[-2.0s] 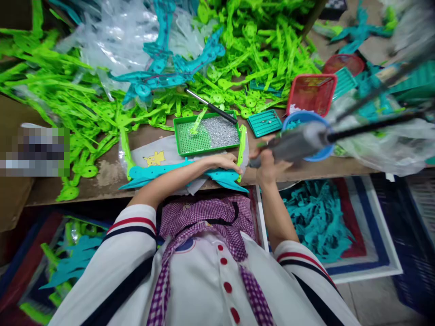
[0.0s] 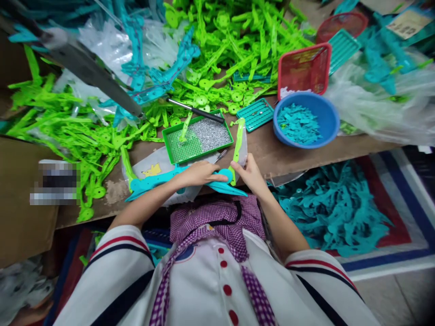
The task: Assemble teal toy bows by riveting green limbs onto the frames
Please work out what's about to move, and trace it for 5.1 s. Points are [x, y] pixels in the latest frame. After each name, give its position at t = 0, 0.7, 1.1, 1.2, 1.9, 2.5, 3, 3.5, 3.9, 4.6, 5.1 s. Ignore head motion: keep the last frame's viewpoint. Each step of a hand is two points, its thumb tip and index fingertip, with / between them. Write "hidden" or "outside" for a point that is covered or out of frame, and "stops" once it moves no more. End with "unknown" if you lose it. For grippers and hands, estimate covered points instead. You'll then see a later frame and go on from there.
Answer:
teal toy bow with green limbs: [178, 177] [179, 176] [180, 175] [179, 174] [182, 171] [183, 172] [183, 177] [183, 178] [177, 167] [172, 165] [176, 165]
left hand: [229, 182]/[219, 176] [228, 175]/[215, 174] [230, 172]/[216, 169] [228, 178]/[221, 173] [222, 194]/[223, 168] [227, 196]/[227, 167] [228, 184]/[222, 178] [230, 187]/[227, 179] [230, 187]/[223, 172] [226, 184]/[220, 170] [214, 182]/[214, 169]
right hand: [231, 162]/[239, 161] [235, 166]/[236, 165] [232, 158]/[235, 157] [232, 160]/[234, 160] [232, 168]/[232, 161] [232, 171]/[232, 166] [234, 169]/[234, 167] [232, 170]/[230, 167] [236, 173]/[235, 168] [236, 183]/[237, 169] [224, 212]/[219, 186]

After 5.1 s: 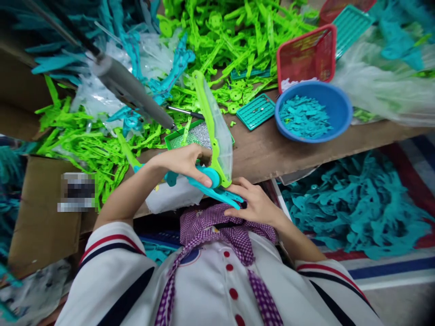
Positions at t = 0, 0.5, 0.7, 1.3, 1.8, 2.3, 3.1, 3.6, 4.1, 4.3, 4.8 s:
teal toy bow with green limbs: [175, 172] [178, 174] [181, 173] [189, 174] [187, 174] [181, 174] [172, 174] [174, 171] [177, 170] [178, 172] [179, 173]
left hand: [212, 187]/[213, 172] [217, 185]/[220, 170] [221, 186]/[220, 173] [239, 184]/[229, 172] [224, 197]/[216, 184] [227, 185]/[228, 176] [222, 188]/[220, 177] [222, 179]/[220, 175] [226, 170]/[225, 168] [224, 173]/[223, 171] [227, 178]/[220, 182]
right hand: [226, 216]/[220, 190] [226, 205]/[223, 189] [229, 201]/[223, 191] [238, 145]/[242, 154] [255, 158]/[250, 162] [241, 155]/[243, 162] [225, 177]/[227, 170] [221, 179]/[224, 173] [224, 165]/[228, 164] [226, 163]/[229, 165] [224, 151]/[229, 157]

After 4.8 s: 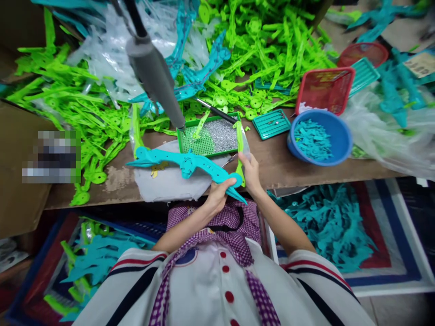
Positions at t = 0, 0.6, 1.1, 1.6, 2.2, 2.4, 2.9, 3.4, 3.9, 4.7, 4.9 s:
grey electric screwdriver: [155, 79] [237, 70] [216, 98] [213, 94] [213, 94] [218, 92] [272, 170] [265, 176] [297, 145] [261, 137] [277, 143]
teal toy bow with green limbs: [188, 164] [189, 165] [188, 168] [186, 172] [185, 172] [186, 171] [184, 171] [184, 172] [184, 169] [183, 170] [188, 167]
left hand: [238, 179]/[228, 181] [236, 182]/[228, 183] [234, 181]/[227, 184] [231, 177]/[226, 181] [231, 176]/[225, 181] [231, 176]/[226, 181] [227, 174]/[227, 179] [229, 174]/[227, 181] [230, 176]/[227, 178] [229, 181]/[225, 180] [234, 177]/[230, 177]
right hand: [240, 152]/[240, 159] [226, 107]/[229, 89] [191, 103]/[197, 114] [194, 98]/[192, 106] [196, 98]/[195, 106] [200, 93]/[195, 97] [277, 178]/[254, 162] [249, 186]/[237, 168] [261, 144]/[255, 142] [247, 139]/[250, 139] [260, 137]/[261, 138]

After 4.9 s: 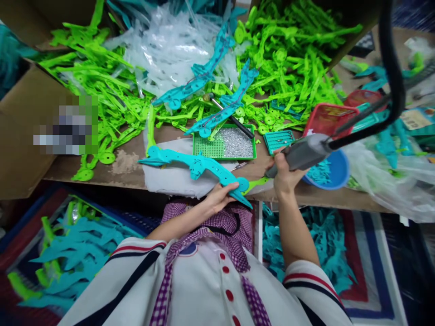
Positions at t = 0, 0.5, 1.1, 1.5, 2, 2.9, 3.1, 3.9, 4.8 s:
grey electric screwdriver: [301, 155] [280, 142] [217, 99] [224, 94] [220, 84] [191, 68] [191, 68] [191, 68] [214, 82]
teal toy bow with green limbs: [197, 165] [204, 171] stops
small hammer with black handle: [230, 116] [230, 116] [230, 116] [230, 116] [230, 116] [234, 115] [242, 107] [246, 109] [246, 109]
teal bow frame half: [230, 106] [230, 106] [230, 106] [224, 101] [219, 83] [210, 92] [221, 80] [205, 75] [205, 75]
left hand: [240, 183]/[236, 182] [220, 187]/[218, 183] [193, 176]/[194, 166] [204, 132]/[215, 128] [195, 125]/[202, 111] [204, 124]/[206, 120] [199, 120]/[199, 115] [223, 198]/[225, 183] [194, 148]/[193, 143]
right hand: [276, 149]/[275, 151] [267, 138]/[265, 139] [226, 104]/[223, 108] [241, 110]/[239, 115] [231, 105]/[229, 111] [241, 125]/[242, 121] [253, 118]/[253, 112] [232, 183]/[237, 173] [203, 105]/[209, 90]

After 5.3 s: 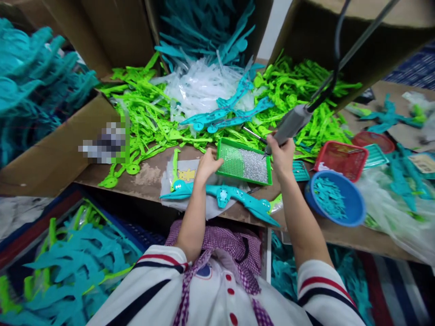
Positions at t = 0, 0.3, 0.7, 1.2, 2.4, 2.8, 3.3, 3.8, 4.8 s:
grey electric screwdriver: [290, 126] [305, 128] [279, 117] [226, 119] stops
small hammer with black handle: [262, 139] [262, 139] [262, 139] [262, 139] [262, 139] [262, 139] [262, 139] [273, 141] [266, 173]
right hand: [268, 136]/[270, 133] [275, 136]/[277, 136] [250, 137]/[253, 133] [269, 170]/[269, 174] [275, 168]/[275, 173] [270, 175]/[269, 180] [271, 159]/[272, 161] [273, 145]/[276, 145] [276, 181]/[279, 181]

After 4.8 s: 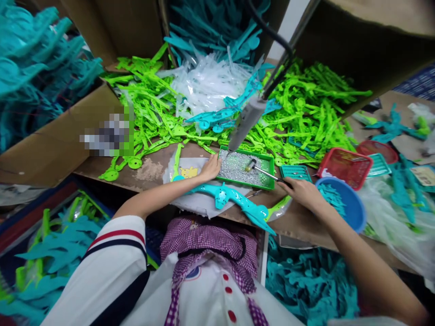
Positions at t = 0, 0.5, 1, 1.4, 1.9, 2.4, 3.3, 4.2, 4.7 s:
small hammer with black handle: [271, 176] [249, 172] [269, 182] [251, 170] [256, 169] [246, 172] [262, 168] [273, 169] [280, 149]
left hand: [220, 159]/[221, 156] [220, 158]/[221, 157] [221, 159]/[220, 152] [221, 158]/[220, 149] [222, 157]/[220, 150] [221, 157]/[220, 151] [221, 158]/[222, 149] [220, 159]/[221, 151] [224, 160]/[221, 147]
right hand: [279, 184]/[282, 184] [256, 177]/[259, 177] [279, 191]/[283, 188] [257, 177]/[262, 176] [263, 177]/[269, 178] [253, 179]/[258, 177] [266, 175]/[271, 174] [275, 177]/[275, 182] [277, 158]/[281, 153]

